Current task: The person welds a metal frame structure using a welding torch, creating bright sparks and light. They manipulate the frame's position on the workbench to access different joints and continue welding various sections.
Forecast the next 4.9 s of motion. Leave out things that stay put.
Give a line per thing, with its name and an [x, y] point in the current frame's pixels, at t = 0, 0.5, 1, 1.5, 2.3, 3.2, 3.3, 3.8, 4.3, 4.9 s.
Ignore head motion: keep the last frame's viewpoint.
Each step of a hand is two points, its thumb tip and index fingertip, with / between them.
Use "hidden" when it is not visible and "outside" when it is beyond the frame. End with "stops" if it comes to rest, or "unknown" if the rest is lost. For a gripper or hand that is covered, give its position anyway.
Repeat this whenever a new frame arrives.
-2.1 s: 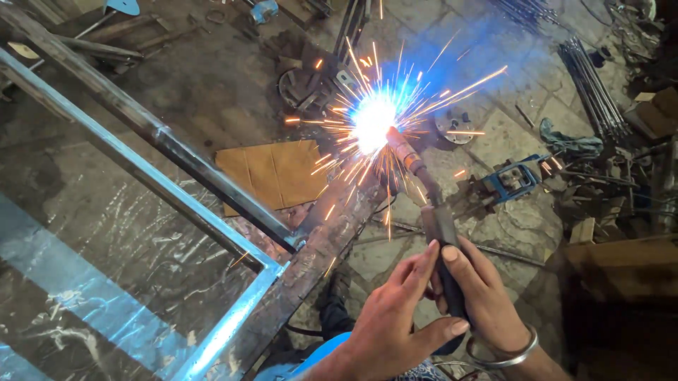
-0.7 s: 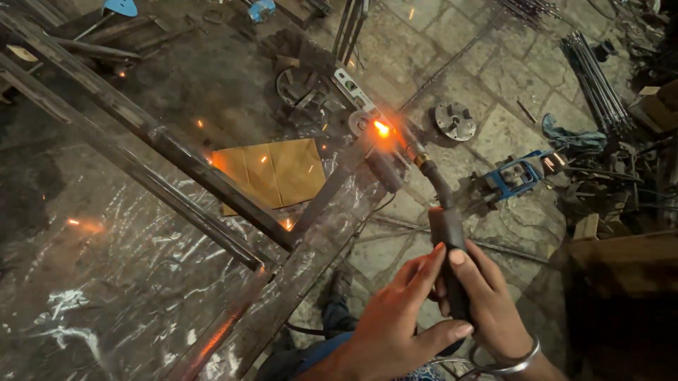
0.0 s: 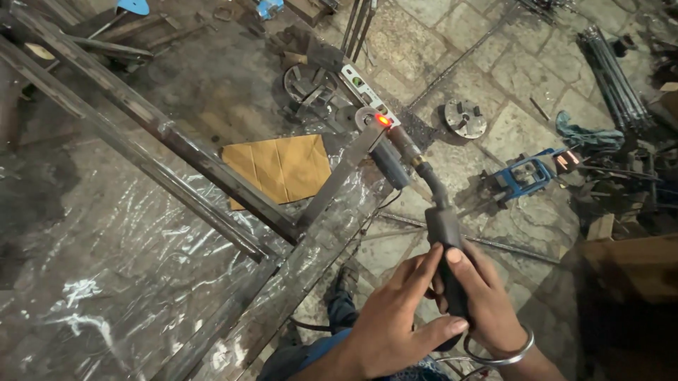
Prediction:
welding torch with black handle: [442, 220] [421, 226] [357, 199] [325, 211] [310, 213] [305, 218] [303, 221] [304, 219] [303, 218] [301, 213]
left hand: [460, 324]/[433, 243] [462, 305]/[427, 248] [397, 214]/[374, 214] [385, 236]/[334, 215] [371, 242]/[323, 216] [369, 245]/[321, 221] [371, 244]/[321, 222] [369, 246]/[319, 224] [367, 245]/[319, 221] [366, 245]/[319, 217]
right hand: [454, 251]/[435, 258] [431, 248]/[414, 249] [374, 212]/[355, 217] [332, 224]/[311, 240] [323, 221]/[295, 242] [314, 228]/[290, 243] [310, 233]/[297, 255] [316, 227]/[288, 244] [313, 227]/[288, 247] [313, 230]/[290, 242]

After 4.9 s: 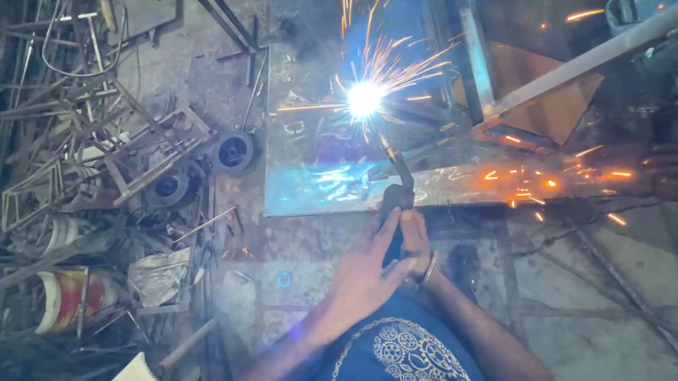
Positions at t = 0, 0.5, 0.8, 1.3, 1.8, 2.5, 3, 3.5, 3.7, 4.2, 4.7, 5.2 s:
right hand: [406, 216]/[389, 208] [405, 212]/[387, 218] [405, 212]/[386, 218] [404, 215]/[385, 206] [402, 214]/[383, 214] [403, 218]/[380, 209] [403, 214]/[380, 218] [403, 216]/[376, 213] stops

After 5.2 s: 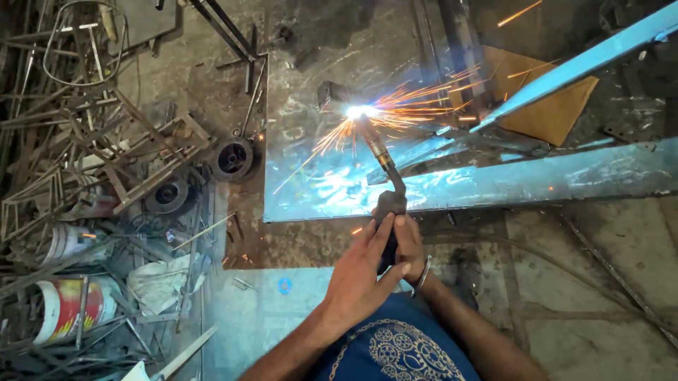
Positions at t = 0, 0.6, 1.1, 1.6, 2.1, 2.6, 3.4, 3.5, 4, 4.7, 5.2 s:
welding torch with black handle: [393, 200] [394, 201] [470, 236] [630, 121] [581, 90] [581, 90] [581, 90] [581, 90] [581, 90] [581, 90] hidden
square-tube steel frame: [456, 69] [456, 69] [456, 69] [456, 69] [456, 69] [330, 69] [301, 51] [304, 47] [340, 114] [326, 104] [245, 103]
left hand: [406, 270]/[388, 214] [405, 271]/[386, 214] [433, 299]/[433, 247] [441, 259]/[430, 221] [333, 212]/[342, 205] [314, 113]/[327, 109] [362, 70]/[373, 71] [365, 62]/[373, 65] [348, 72]/[355, 76] [337, 86]/[345, 81] [224, 154]/[241, 147]
right hand: [400, 217]/[377, 211] [402, 216]/[378, 211] [478, 261]/[447, 235] [612, 133]/[605, 137] [561, 133]/[572, 125] [363, 200]/[368, 169] [332, 185]/[330, 160] [355, 166]/[365, 152] [418, 124]/[421, 125] [433, 134]/[434, 135] [416, 149]/[421, 145]

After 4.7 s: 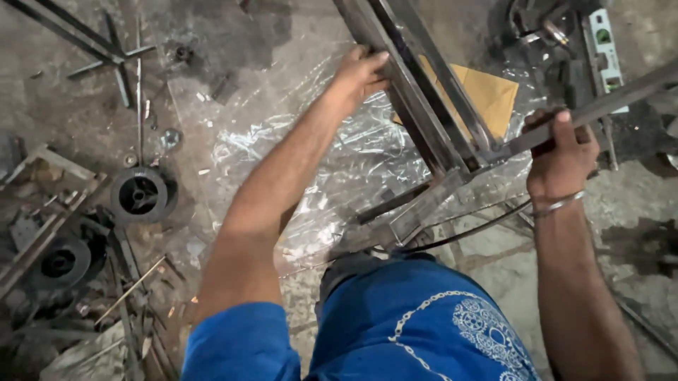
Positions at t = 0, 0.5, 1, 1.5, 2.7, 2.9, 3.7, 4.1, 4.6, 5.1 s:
welding torch with black handle: [574, 72] hidden hidden hidden outside outside [623, 284] [599, 263] [601, 255] [603, 253]
square-tube steel frame: [418, 79] [300, 87] stops
left hand: [385, 54]/[381, 46] [258, 161]/[268, 147] [263, 230]/[178, 208] [154, 322]/[102, 321] [473, 284]/[467, 250] [523, 291]/[520, 249] [503, 374]/[548, 297] [497, 379]/[531, 278] [508, 380]/[530, 272] outside/[527, 273]
right hand: [562, 112]/[556, 113] [519, 130]/[517, 124] [497, 148]/[500, 144] [491, 117]/[489, 124] outside/[636, 264] outside/[619, 304] [582, 331]/[564, 314] [567, 309]/[551, 297] [572, 306]/[560, 293] [571, 304]/[555, 292]

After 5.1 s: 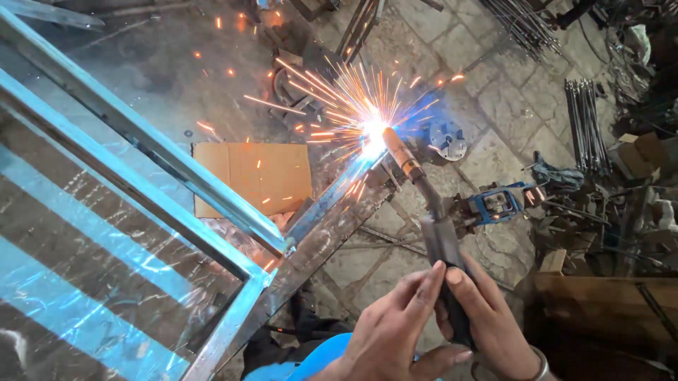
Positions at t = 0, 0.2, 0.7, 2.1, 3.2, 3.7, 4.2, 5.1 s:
welding torch with black handle: [438, 229] [437, 227] [447, 229] [448, 229] [463, 238] [458, 237] [454, 235] [449, 224]
left hand: [462, 360]/[437, 265] [461, 357]/[437, 263] [465, 359]/[445, 266] [463, 360]/[446, 267] [467, 368]/[460, 276] [463, 366]/[453, 276] [465, 365]/[452, 273] [462, 346]/[445, 264]
right hand: [456, 272]/[438, 269] [454, 267]/[437, 265] [461, 273]/[443, 267] [463, 274]/[444, 265] [473, 278]/[458, 268] [471, 286]/[455, 260] [468, 283]/[451, 260] [466, 264]/[444, 241]

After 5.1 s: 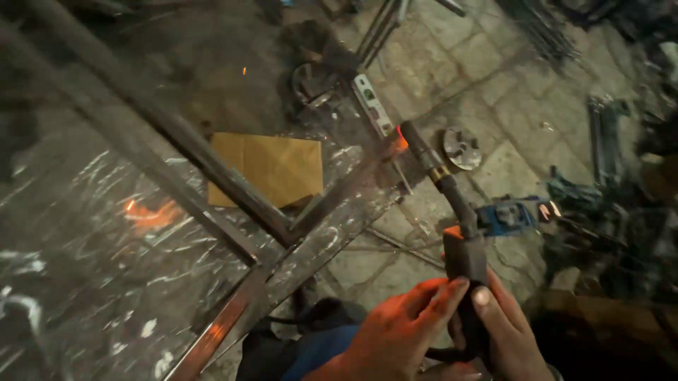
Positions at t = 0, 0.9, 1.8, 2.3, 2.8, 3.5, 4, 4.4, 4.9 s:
welding torch with black handle: [464, 246] [336, 191] [329, 199] [327, 199] [329, 194] [324, 198] [320, 201] stops
left hand: [469, 374]/[456, 283] [431, 238]/[376, 214] [417, 232]/[360, 216] [414, 233]/[358, 215] [415, 234]/[359, 214] [414, 232]/[356, 214] [411, 232]/[353, 215] [410, 230]/[356, 213] [408, 231]/[350, 213]
right hand: [481, 291]/[459, 266] [352, 190]/[341, 196] [349, 200]/[342, 218] [347, 194]/[322, 205] [347, 195]/[338, 213] [343, 196]/[314, 204] [339, 195]/[315, 203] stops

